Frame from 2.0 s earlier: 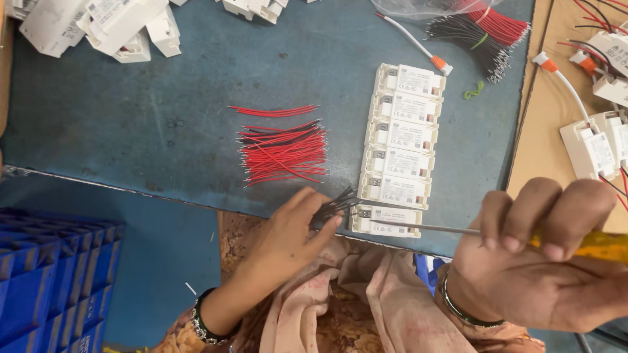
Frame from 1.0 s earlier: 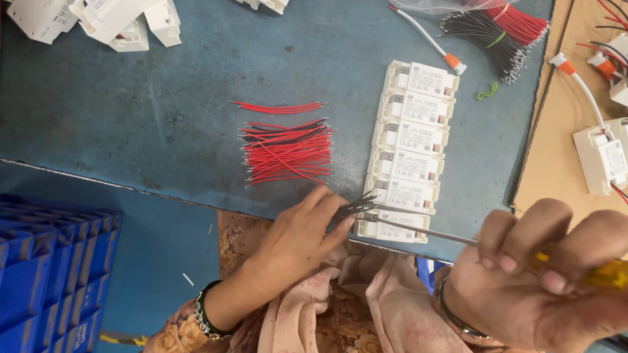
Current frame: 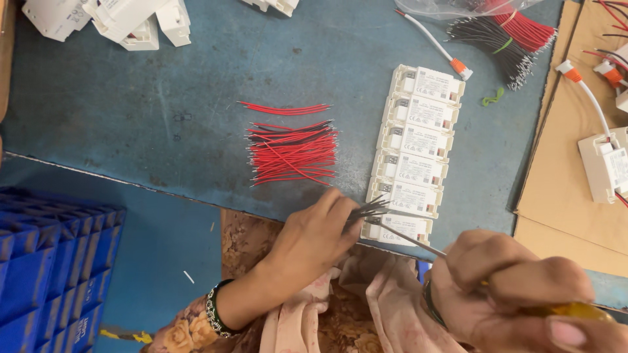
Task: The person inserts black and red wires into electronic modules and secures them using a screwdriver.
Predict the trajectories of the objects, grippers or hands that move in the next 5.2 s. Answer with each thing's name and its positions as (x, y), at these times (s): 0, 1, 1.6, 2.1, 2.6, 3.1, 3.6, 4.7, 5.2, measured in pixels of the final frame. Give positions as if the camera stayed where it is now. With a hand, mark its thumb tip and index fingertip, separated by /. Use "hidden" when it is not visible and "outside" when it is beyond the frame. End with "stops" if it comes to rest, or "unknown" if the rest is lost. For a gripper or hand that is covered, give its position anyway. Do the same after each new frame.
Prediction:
yellow-handled screwdriver: (486, 278) (521, 219) (514, 229) (513, 227) (498, 240) (503, 224) (548, 178) (541, 166) (532, 158)
small bunch of black wires: (361, 212) (368, 180) (376, 182) (380, 182) (379, 182) (378, 179) (394, 110) (370, 144) (367, 146)
left hand: (359, 224)/(352, 211) (368, 193)/(365, 174) (371, 193)/(371, 177) (373, 192)/(374, 176) (372, 193)/(372, 177) (378, 190)/(372, 177) (391, 119)/(382, 116) (373, 158)/(366, 142) (373, 156)/(363, 145)
right hand: (573, 320)/(562, 332) outside/(609, 236) (618, 295)/(590, 248) outside/(573, 251) (595, 297)/(578, 269) (624, 293)/(576, 251) outside outside outside

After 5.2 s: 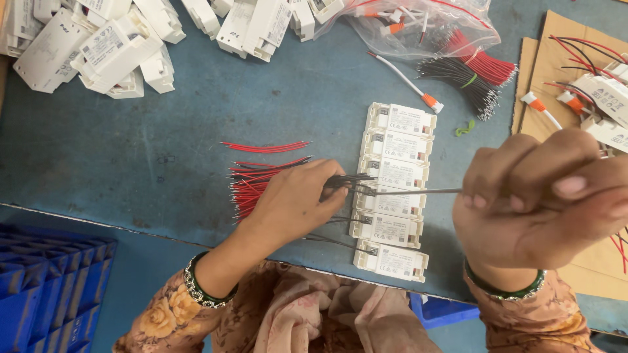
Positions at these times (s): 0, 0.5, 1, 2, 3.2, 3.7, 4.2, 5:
yellow-handled screwdriver: (481, 191) (465, 198) (462, 198) (471, 158) (478, 169) (468, 168) (465, 170) (488, 136)
small bunch of black wires: (341, 181) (340, 181) (345, 181) (333, 146) (337, 147) (341, 149) (345, 154) (341, 117)
left hand: (346, 191)/(337, 181) (345, 190)/(336, 180) (347, 188)/(334, 182) (340, 156)/(339, 142) (351, 156)/(341, 149) (353, 159)/(341, 149) (354, 163)/(344, 153) (351, 127)/(351, 117)
right hand: outside/(562, 187) (564, 221)/(538, 188) (545, 216)/(542, 185) (575, 166)/(549, 134) (603, 207)/(568, 162) (561, 193)/(550, 160) (557, 194)/(544, 162) (582, 147)/(578, 113)

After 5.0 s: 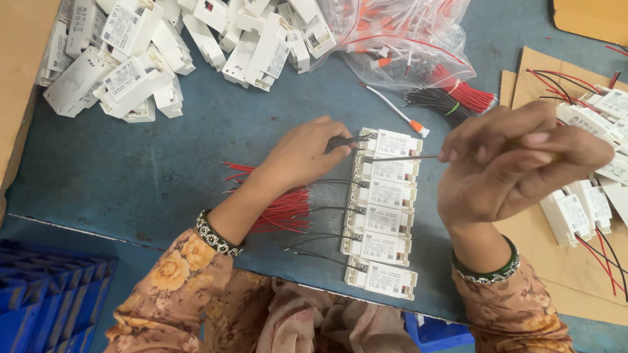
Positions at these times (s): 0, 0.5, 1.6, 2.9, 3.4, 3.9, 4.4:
yellow-handled screwdriver: (456, 156) (454, 151) (461, 150) (465, 130) (460, 124) (467, 126) (462, 127)
small bunch of black wires: (339, 142) (336, 146) (343, 147) (338, 123) (348, 112) (341, 111) (340, 113)
left hand: (347, 151)/(348, 143) (347, 154)/(341, 143) (351, 156)/(345, 145) (348, 126)/(346, 123) (353, 125)/(349, 115) (353, 120)/(348, 118) (351, 122)/(346, 119)
right hand: (529, 164)/(528, 137) (525, 156)/(527, 136) (510, 157)/(520, 142) (518, 119)/(549, 111) (493, 107)/(519, 103) (525, 120)/(540, 109) (515, 124)/(534, 109)

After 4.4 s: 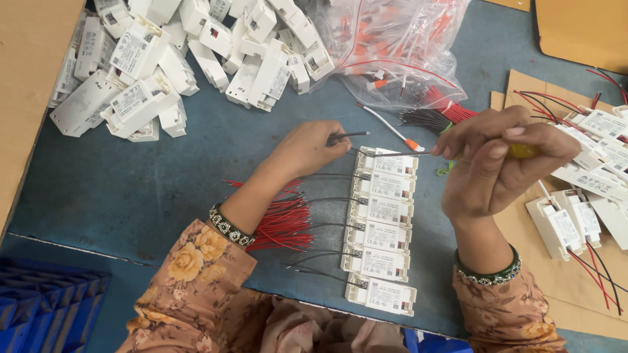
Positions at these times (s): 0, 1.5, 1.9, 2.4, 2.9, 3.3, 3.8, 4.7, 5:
yellow-handled screwdriver: (451, 151) (446, 149) (444, 149) (490, 154) (506, 172) (495, 166) (492, 168) (507, 185) (496, 223)
small bunch of black wires: (337, 137) (343, 142) (342, 143) (327, 128) (265, 153) (260, 169) stops
small bunch of red wires: (283, 233) (283, 233) (283, 233) (283, 233) (283, 233) (281, 232) (286, 208) (238, 142) (288, 203)
left hand: (347, 145)/(342, 142) (349, 147)/(341, 145) (349, 150)/(342, 146) (343, 132)/(332, 130) (267, 157)/(265, 143) (273, 249)/(273, 228) (276, 221)/(270, 208) (239, 135)/(250, 134) (296, 217)/(298, 203)
right hand: (499, 148)/(515, 134) (483, 128)/(501, 130) (479, 128)/(499, 130) (556, 138)/(559, 134) (617, 179)/(553, 188) (585, 174)/(536, 185) (583, 175)/(533, 185) (608, 187)/(547, 194) (616, 227)/(557, 232)

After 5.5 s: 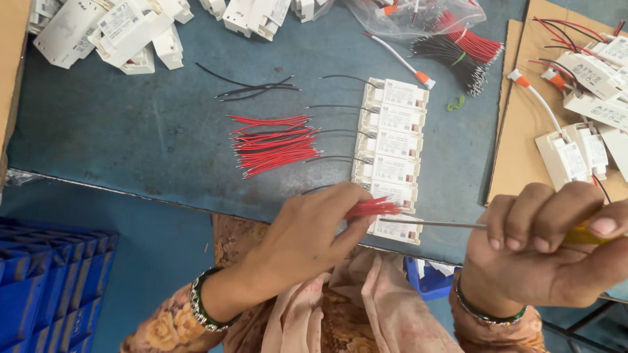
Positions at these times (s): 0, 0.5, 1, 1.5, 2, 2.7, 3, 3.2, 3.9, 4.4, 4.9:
yellow-handled screwdriver: (491, 227) (481, 234) (477, 239) (468, 242) (458, 249) (478, 216) (461, 193) (456, 191) (442, 193) (442, 197) (440, 201)
small bunch of red wires: (363, 209) (356, 205) (358, 205) (363, 206) (367, 209) (342, 165) (353, 173) (343, 177) (342, 176) (343, 175) (349, 176)
left hand: (366, 221)/(362, 205) (354, 217)/(344, 205) (356, 218)/(348, 205) (360, 219)/(349, 206) (365, 221)/(353, 208) (348, 172)/(342, 160) (358, 181)/(352, 168) (347, 189)/(341, 172) (345, 189)/(338, 176) (344, 186)/(333, 174) (351, 188)/(338, 176)
right hand: outside/(581, 230) outside/(578, 250) (624, 290)/(570, 265) (607, 298)/(560, 274) (592, 315)/(549, 290) outside/(565, 235) (585, 221)/(542, 196) (575, 213)/(538, 190) (557, 218)/(529, 192) (558, 227)/(528, 199) (541, 236)/(518, 210)

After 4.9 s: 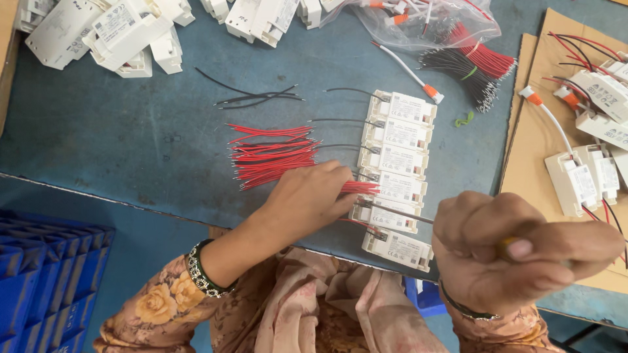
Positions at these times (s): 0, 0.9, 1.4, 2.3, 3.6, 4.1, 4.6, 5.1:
yellow-handled screwdriver: (451, 227) (491, 183) (471, 173) (461, 181) (477, 151) (471, 150) (468, 150) (472, 147)
small bunch of red wires: (353, 187) (371, 155) (351, 157) (353, 160) (360, 127) (360, 127) (362, 133) (364, 132)
left hand: (355, 199)/(341, 186) (369, 164)/(365, 155) (353, 171)/(346, 154) (352, 174)/(342, 158) (363, 140)/(349, 128) (360, 140)/(347, 129) (362, 143)/(348, 134) (367, 143)/(352, 131)
right hand: (561, 277)/(534, 242) outside/(585, 179) (601, 184)/(558, 162) (546, 200)/(527, 172) (591, 160)/(560, 141) (567, 166)/(547, 145) (560, 170)/(541, 151) (564, 156)/(539, 139)

